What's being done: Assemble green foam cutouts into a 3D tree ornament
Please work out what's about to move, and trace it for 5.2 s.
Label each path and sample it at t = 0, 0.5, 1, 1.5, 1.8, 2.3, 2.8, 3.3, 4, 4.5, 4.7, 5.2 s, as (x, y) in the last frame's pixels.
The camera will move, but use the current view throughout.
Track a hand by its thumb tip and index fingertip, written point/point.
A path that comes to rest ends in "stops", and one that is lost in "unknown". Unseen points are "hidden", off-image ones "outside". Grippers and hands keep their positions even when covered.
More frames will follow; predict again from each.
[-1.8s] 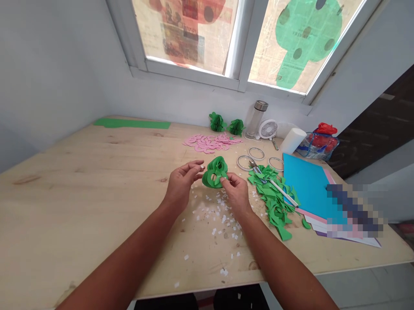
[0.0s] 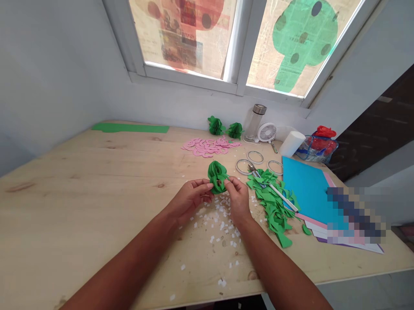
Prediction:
left hand: (216, 186)/(215, 188) (214, 185)/(214, 187) (217, 186)/(216, 189) (217, 187)/(217, 188) (217, 187)/(217, 187) (213, 184)/(214, 185) (212, 184)/(214, 180) (213, 185)/(217, 184) (212, 185)/(215, 187) (199, 180)/(202, 182) (199, 178)/(198, 183) (213, 182)/(213, 188)
right hand: (225, 181)/(223, 188) (226, 179)/(220, 184) (222, 180)/(219, 187) (217, 184)/(217, 187) (217, 184)/(217, 187) (226, 178)/(216, 180) (224, 179)/(215, 184) (218, 187)/(211, 191) (217, 189)/(210, 193) (220, 183)/(213, 183) (224, 180)/(217, 178) (227, 179)/(220, 180)

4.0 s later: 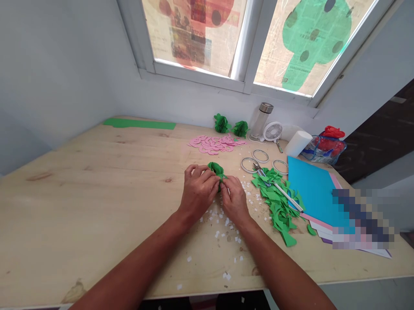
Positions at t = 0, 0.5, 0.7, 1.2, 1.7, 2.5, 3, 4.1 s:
left hand: (218, 181)/(221, 184) (206, 176)/(209, 178) (206, 174)/(205, 178) (219, 178)/(219, 185) (223, 182)/(223, 182) (223, 182)/(223, 181) (221, 180)/(219, 185) (218, 176)/(217, 182)
right hand: (223, 185)/(215, 189) (226, 180)/(219, 179) (230, 177)/(223, 175) (233, 176)/(226, 177) (227, 181)/(221, 178) (224, 184)/(219, 177) (219, 190)/(214, 177) (229, 177)/(223, 173)

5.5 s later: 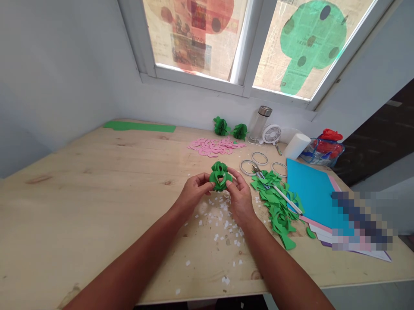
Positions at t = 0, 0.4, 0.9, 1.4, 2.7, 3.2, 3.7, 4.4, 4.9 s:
left hand: (218, 184)/(218, 185) (220, 186)/(220, 186) (220, 187)/(219, 187) (216, 182)/(218, 178) (217, 184)/(221, 185) (217, 183)/(221, 188) (214, 183)/(218, 186) (203, 177)/(207, 182) (216, 179)/(213, 174)
right hand: (226, 182)/(228, 169) (229, 181)/(230, 171) (227, 181)/(232, 171) (224, 184)/(229, 177) (222, 191)/(218, 179) (222, 192)/(217, 176) (222, 191)/(220, 175) (227, 182)/(230, 174) (230, 182)/(232, 175)

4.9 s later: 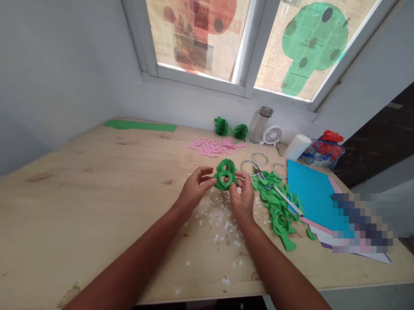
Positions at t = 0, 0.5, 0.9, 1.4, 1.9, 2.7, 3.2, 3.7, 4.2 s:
left hand: (217, 179)/(214, 174) (220, 184)/(214, 179) (221, 184)/(215, 180) (223, 186)/(217, 182) (221, 182)/(216, 182) (220, 180)/(217, 177) (219, 179)/(215, 176) stops
right hand: (230, 183)/(233, 175) (227, 187)/(227, 178) (225, 186)/(223, 179) (224, 188)/(222, 180) (222, 189)/(219, 181) (222, 188)/(221, 178) (228, 184)/(226, 176) (233, 179)/(231, 174) (235, 178)/(235, 174)

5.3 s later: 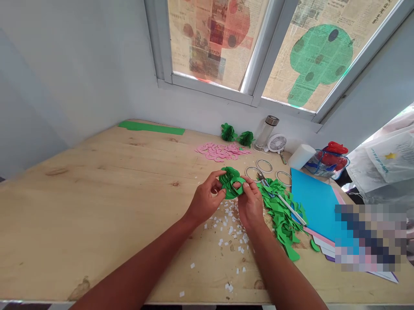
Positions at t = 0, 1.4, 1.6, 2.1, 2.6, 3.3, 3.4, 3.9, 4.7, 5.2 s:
left hand: (226, 191)/(227, 175) (218, 189)/(227, 173) (220, 190)/(227, 175) (220, 191)/(225, 176) (227, 190)/(230, 189) (227, 189)/(229, 192) (227, 188)/(230, 192) (225, 188)/(227, 192) (220, 186)/(224, 188) (228, 189)/(228, 192)
right hand: (244, 182)/(243, 178) (240, 185)/(238, 179) (242, 184)/(240, 179) (241, 185)/(238, 180) (234, 188)/(230, 179) (230, 195)/(229, 174) (231, 194)/(229, 174) (231, 194)/(230, 174) (242, 187)/(244, 172) (237, 190)/(238, 173)

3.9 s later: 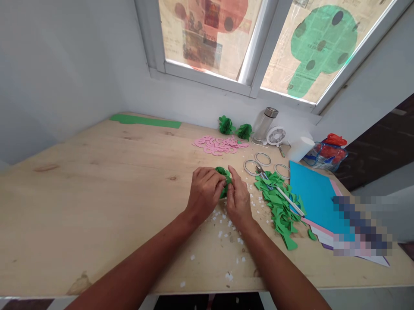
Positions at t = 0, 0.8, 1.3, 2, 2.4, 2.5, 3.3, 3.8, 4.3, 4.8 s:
green layered foam tree ornament: (224, 180) (232, 177) (230, 174) stops
right hand: (230, 187)/(228, 167) (241, 180)/(243, 165) (236, 183)/(237, 166) (230, 182)/(229, 180) (227, 183)/(225, 180) (227, 184)/(224, 180) (230, 183)/(231, 173) (237, 180)/(236, 171) (237, 182)/(231, 178) (230, 182)/(228, 183)

